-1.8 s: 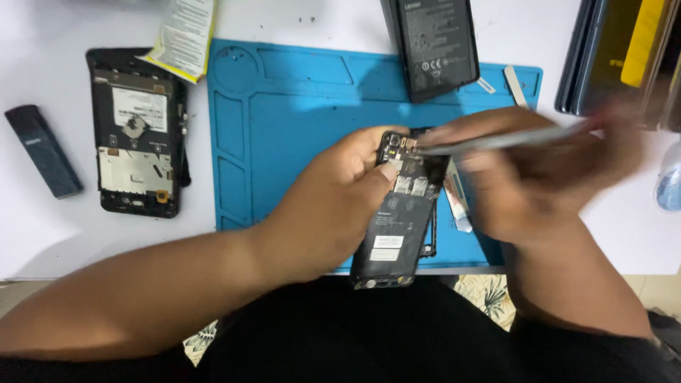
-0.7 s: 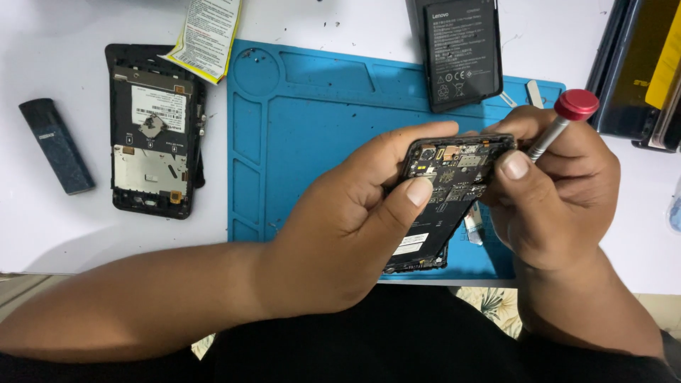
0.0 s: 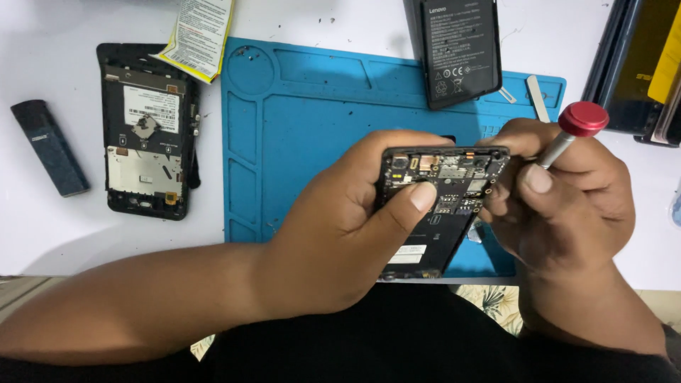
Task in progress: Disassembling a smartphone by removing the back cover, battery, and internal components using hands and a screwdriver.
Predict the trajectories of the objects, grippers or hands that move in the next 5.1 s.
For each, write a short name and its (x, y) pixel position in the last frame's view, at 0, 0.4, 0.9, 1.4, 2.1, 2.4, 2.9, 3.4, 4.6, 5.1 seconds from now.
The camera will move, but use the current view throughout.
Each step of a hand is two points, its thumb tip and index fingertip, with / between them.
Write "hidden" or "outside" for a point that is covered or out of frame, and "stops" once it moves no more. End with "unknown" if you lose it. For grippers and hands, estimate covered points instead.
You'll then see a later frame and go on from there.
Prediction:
opened smartphone with exposed circuit board: (434, 217) (435, 219) (422, 211) (400, 203) (392, 200) (392, 202) (391, 202) (389, 202) (390, 195) (378, 171)
silver screwdriver with red cap: (555, 150) (538, 158) (519, 172) (486, 139) (522, 61) (498, 13) hidden hidden (526, 98) hidden
black Lenovo battery: (460, 46) (460, 46) (460, 46) (460, 46) (460, 46) (461, 44) (467, 42) (473, 40) (489, 162) (480, 160)
black phone back cover: (453, 32) (453, 32) (453, 32) (453, 32) (453, 32) (452, 24) (458, 33) (465, 42) stops
left hand: (425, 190)/(440, 146) (432, 195)/(443, 149) (425, 184)/(422, 141) (411, 167)/(396, 118) (403, 159)/(389, 115) (405, 159)/(388, 113) (403, 161)/(387, 114) (404, 161)/(389, 115) (400, 154)/(383, 104) (384, 128)/(365, 85)
right hand: (525, 176)/(492, 152) (487, 175)/(482, 168) (471, 187)/(484, 182) (454, 160)/(462, 155) (475, 96)/(503, 40) (481, 91)/outside unknown

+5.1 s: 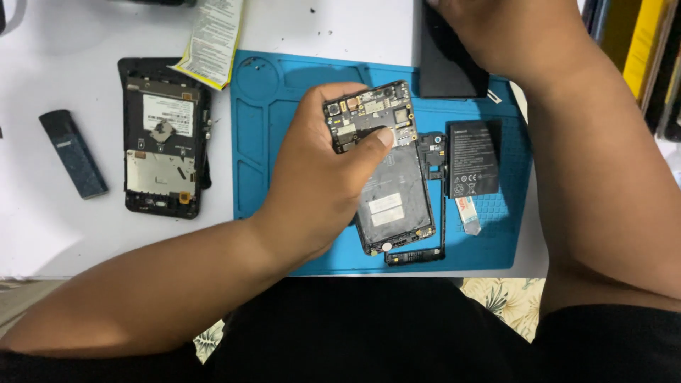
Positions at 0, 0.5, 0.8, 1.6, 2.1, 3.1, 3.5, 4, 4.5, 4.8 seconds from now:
opened smartphone with exposed circuit board: (381, 170) (381, 169) (382, 170) (384, 169) (392, 178) (419, 186) (419, 187) (418, 192) (414, 216) (413, 218)
silver screwdriver with red cap: hidden hidden hidden hidden hidden (528, 120) (533, 116) (530, 124) (472, 186) (476, 189)
left hand: (385, 130)/(366, 94) (386, 133)/(370, 94) (387, 137)/(371, 96) (359, 110)/(371, 94) (341, 107)/(389, 105) (387, 125)/(423, 112) (393, 128)/(426, 119) (403, 135)/(435, 139) (430, 167)/(437, 162) (430, 173)/(433, 170)

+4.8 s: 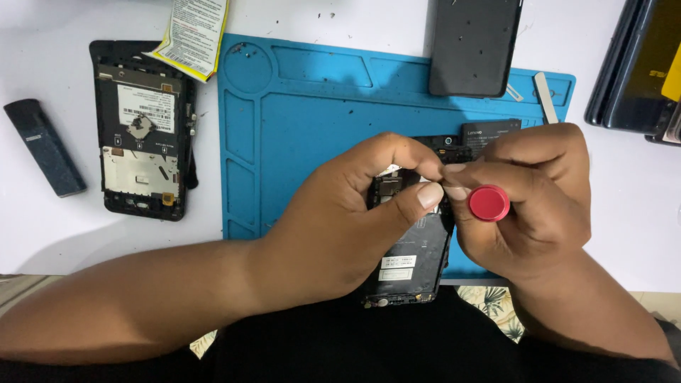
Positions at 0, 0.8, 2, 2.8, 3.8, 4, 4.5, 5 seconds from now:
opened smartphone with exposed circuit board: (410, 236) (408, 258) (385, 170) (376, 141) (361, 126) (379, 152) (390, 172) (375, 160)
silver screwdriver with red cap: (485, 202) (482, 186) (484, 135) (504, 135) (455, 144) (461, 132) (456, 146) (440, 144)
black plastic phone midframe: (445, 149) (445, 149) (436, 199) (424, 208) (424, 214) (429, 210) (430, 202) (424, 198)
left hand: (432, 187)/(437, 180) (432, 185)/(432, 197) (359, 87)/(363, 98) (328, 56)/(328, 63) (310, 42)/(314, 48) (351, 67)/(352, 74) (384, 103)/(386, 115) (365, 83)/(367, 88)
right hand: (452, 177)/(451, 168) (437, 193)/(469, 166) (465, 149)/(478, 136) (465, 151)/(452, 120) (429, 188)/(434, 133) (422, 175)/(440, 123) (445, 159)/(446, 139) (421, 193)/(439, 132)

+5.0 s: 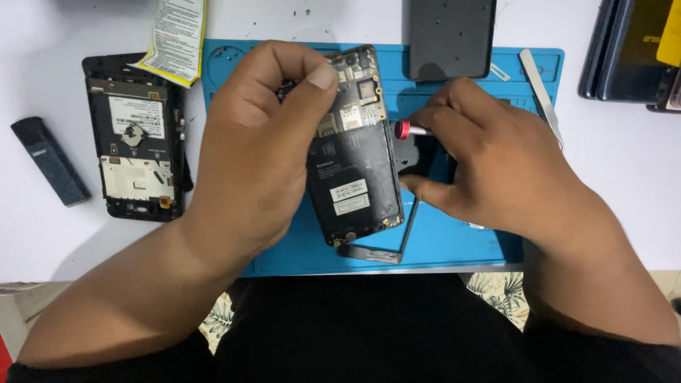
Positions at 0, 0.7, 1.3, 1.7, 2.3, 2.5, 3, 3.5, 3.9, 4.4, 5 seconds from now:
opened smartphone with exposed circuit board: (346, 149) (356, 164) (373, 192) (375, 197) stops
silver screwdriver with red cap: (424, 131) (607, 91) (570, 124) (534, 140) (532, 137) (534, 136) (594, 130) (558, 142) (551, 140) (552, 147) (549, 148)
left hand: (327, 74)/(332, 79) (349, 91)/(354, 104) (375, 119)/(381, 131) (382, 123)/(388, 142) (383, 127)/(391, 142) (377, 120)/(393, 139) (370, 138)/(397, 92) stops
right hand: (410, 182)/(422, 120) (626, 73)/(562, 75) (532, 137)/(605, 100) (499, 139)/(652, 106) (496, 139)/(642, 95) (501, 139)/(645, 87) (551, 134)/outside (518, 140)/outside (507, 141)/outside (507, 144)/outside (507, 144)/outside

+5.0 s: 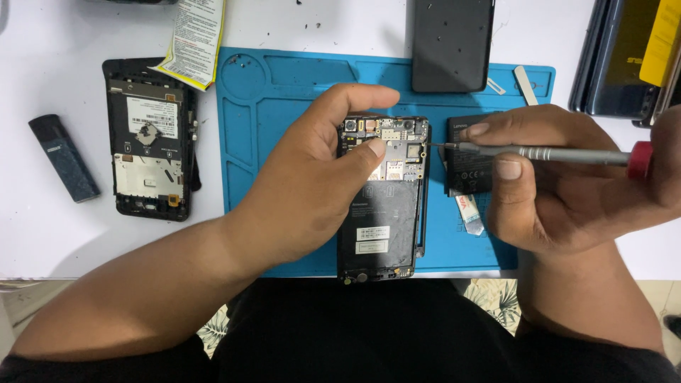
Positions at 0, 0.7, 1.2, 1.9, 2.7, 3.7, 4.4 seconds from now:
silver screwdriver with red cap: (543, 154) (540, 158) (525, 159) (487, 163) (481, 162) (472, 159) (490, 148)
left hand: (381, 141)/(400, 102) (381, 142)/(400, 106) (382, 143)/(401, 107) (379, 142)/(400, 116) (379, 142)/(399, 118) (379, 144)/(399, 117) (380, 147)/(398, 112)
right hand: (504, 152)/(659, 132) (502, 154)/(650, 141) (494, 166)/(631, 150) (478, 185)/(545, 169) (462, 176)/(509, 167) (450, 171)/(494, 154) (458, 166)/(528, 123)

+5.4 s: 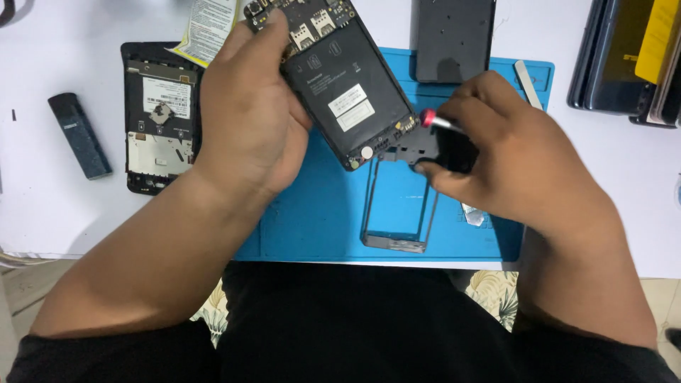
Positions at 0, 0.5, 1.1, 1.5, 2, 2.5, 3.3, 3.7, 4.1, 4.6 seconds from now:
opened smartphone with exposed circuit board: (332, 77) (379, 102) (390, 118) (391, 118) (398, 132) (409, 158) (416, 173) (411, 173) (415, 178) (414, 193)
silver screwdriver with red cap: (449, 124) (548, 116) (639, 74) (621, 76) (517, 127) (470, 136) (516, 100) (511, 106) (516, 107) (502, 117)
black plastic phone midframe: (404, 181) (474, 162) (559, 109) (548, 111) (452, 143) (412, 151) (418, 168) (413, 168) (417, 175) (415, 189)
left hand: (272, 18)/(289, 8) (337, 47)/(363, 46) (354, 68)/(388, 54) (353, 66)/(388, 50) (351, 62)/(388, 70) (360, 72)/(437, 84) (415, 133)/(442, 121) (405, 119)/(415, 145) (413, 131)/(435, 130) (404, 115)/(388, 159)
right hand: (429, 171)/(443, 110) (488, 140)/(522, 68) (585, 73)/(634, 24) (578, 70)/(621, 7) (475, 117)/(500, 62) (434, 131)/(455, 77) (472, 107)/(469, 111) (469, 118)/(466, 130) (470, 119)/(471, 139) (460, 129)/(463, 151)

